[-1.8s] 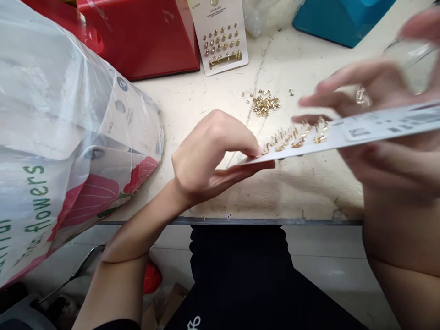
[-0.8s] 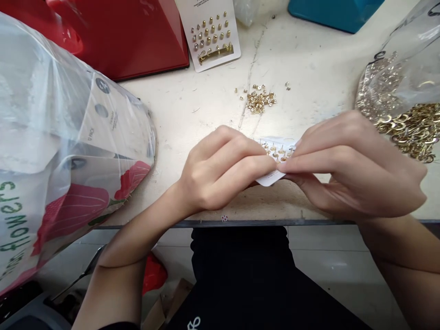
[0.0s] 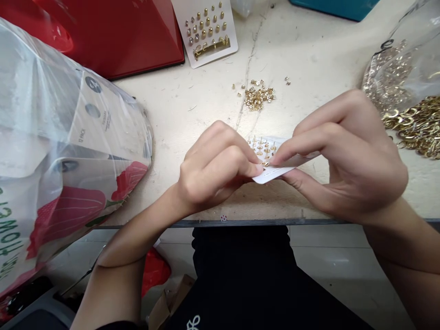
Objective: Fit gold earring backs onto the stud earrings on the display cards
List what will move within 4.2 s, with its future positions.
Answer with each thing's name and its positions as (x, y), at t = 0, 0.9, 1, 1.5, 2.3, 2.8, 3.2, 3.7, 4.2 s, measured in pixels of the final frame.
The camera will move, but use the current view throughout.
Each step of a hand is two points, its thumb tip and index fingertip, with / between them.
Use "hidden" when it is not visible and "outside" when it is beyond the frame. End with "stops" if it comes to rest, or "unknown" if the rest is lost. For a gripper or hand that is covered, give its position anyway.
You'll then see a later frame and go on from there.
white earring display card: (275, 156) (269, 159) (270, 160) (272, 161) (259, 154) (257, 154) (274, 129) (258, 87) (320, 75)
left hand: (259, 166)/(253, 174) (259, 168)/(248, 188) (260, 165)/(249, 182) (272, 178)/(248, 184) (269, 181)/(247, 184) (248, 133)/(246, 145) (247, 135)/(220, 141) (199, 85)/(197, 117) (240, 109)/(226, 113)
right hand: (272, 157)/(273, 166) (274, 158)/(274, 175) (272, 161)/(273, 173) (276, 162)/(277, 172) (265, 169)/(268, 171) (266, 168)/(269, 175) unknown

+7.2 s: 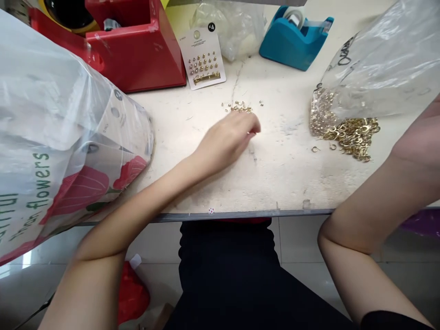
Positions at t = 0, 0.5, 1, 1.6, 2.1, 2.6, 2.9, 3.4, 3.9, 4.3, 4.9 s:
white earring display card: hidden hidden outside (293, 78) (291, 81) (291, 82) (291, 85) (240, 155) (208, 174) (204, 169) (188, 165)
left hand: (248, 131)/(254, 133) (315, 138)/(316, 143) (306, 129)/(311, 136) (242, 116)/(245, 117) (236, 118)/(240, 121) (235, 124)/(244, 121) (237, 125)/(240, 118) (243, 131)/(242, 117) (224, 144)/(223, 134) (219, 162)/(217, 140) (196, 148)/(203, 132)

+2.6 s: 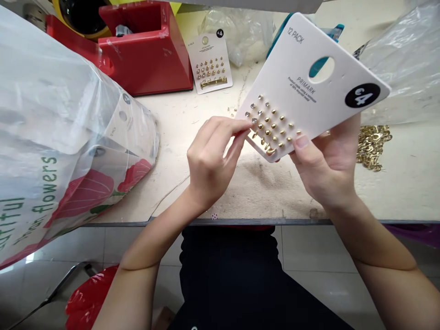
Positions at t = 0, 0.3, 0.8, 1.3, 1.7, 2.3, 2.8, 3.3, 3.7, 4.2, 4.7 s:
white earring display card: (306, 90) (306, 93) (248, 163) (218, 184) (211, 177) (194, 171) (200, 174) (197, 173) (205, 177) (209, 188) (227, 167)
gold earring back: hidden hidden hidden hidden hidden hidden hidden (256, 134) (249, 145) (233, 153) (233, 145)
left hand: (244, 130)/(253, 127) (246, 131)/(249, 125) (253, 138)/(252, 124) (236, 155)/(234, 143) (228, 170)/(226, 146) (204, 154)/(210, 138) (210, 163)/(214, 141) (202, 174)/(214, 142) (221, 164)/(219, 147) (231, 166)/(225, 155) (237, 153)/(226, 153)
right hand: (291, 143)/(323, 81) (288, 151)/(322, 96) (268, 175)/(261, 165) (339, 124)/(342, 79) (262, 117)/(255, 121) (253, 123)/(251, 128) (261, 130)/(260, 134) (261, 131)/(260, 135) (249, 145)/(250, 145) (234, 159)/(236, 157) (229, 151)/(236, 147)

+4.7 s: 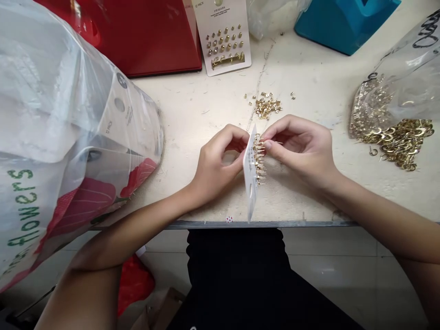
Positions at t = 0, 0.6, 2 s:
white earring display card: (252, 170) (259, 158) (274, 178)
left hand: (266, 153)/(250, 151) (260, 149)/(253, 148) (257, 156)/(255, 151)

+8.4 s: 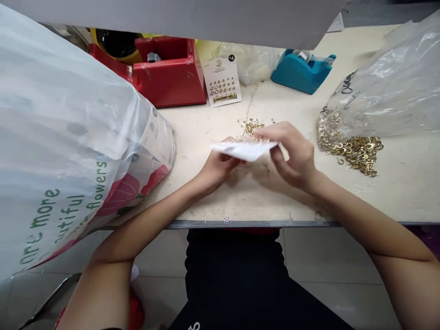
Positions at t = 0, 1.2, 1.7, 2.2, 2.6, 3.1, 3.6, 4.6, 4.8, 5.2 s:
white earring display card: (244, 149) (341, 57) (343, 56) (350, 50) stops
white earring display card: hidden hidden hidden (224, 145) (270, 114) (297, 85) (379, 47) (408, 41) (407, 39) (328, 87)
right hand: (268, 144)/(252, 137) (324, 80)/(374, 43) (303, 101)/(352, 54) (290, 117)/(279, 116) (294, 119)/(301, 103) (315, 105)/(314, 74) (347, 92)/(412, 10) (389, 78)/outside (381, 77)/(439, 12) (315, 110)/(343, 56)

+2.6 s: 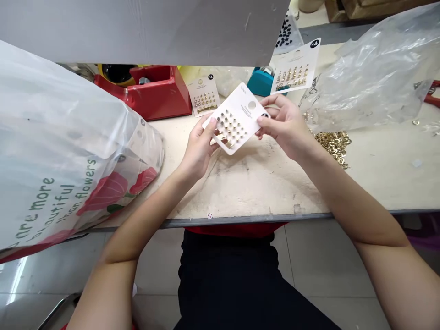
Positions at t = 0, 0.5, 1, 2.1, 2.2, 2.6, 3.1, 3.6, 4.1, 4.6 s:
white earring display card: (236, 118) (252, 94) (305, 62) (320, 57) (318, 56) (275, 94) (257, 109) (253, 113) (235, 110) (156, 100)
small gold earring: hidden hidden hidden hidden hidden (237, 125) (228, 129) (232, 135) hidden hidden
left hand: (219, 118)/(222, 117) (236, 115)/(232, 109) (244, 135)/(248, 130) unknown
right hand: (252, 121)/(261, 108) (261, 108)/(264, 85) (290, 96)/(322, 35) (311, 84)/(348, 25) (306, 84)/(337, 36) (264, 112)/(284, 70) (245, 132)/(264, 94) (239, 142)/(257, 97) (251, 135)/(240, 107) (236, 136)/(234, 140)

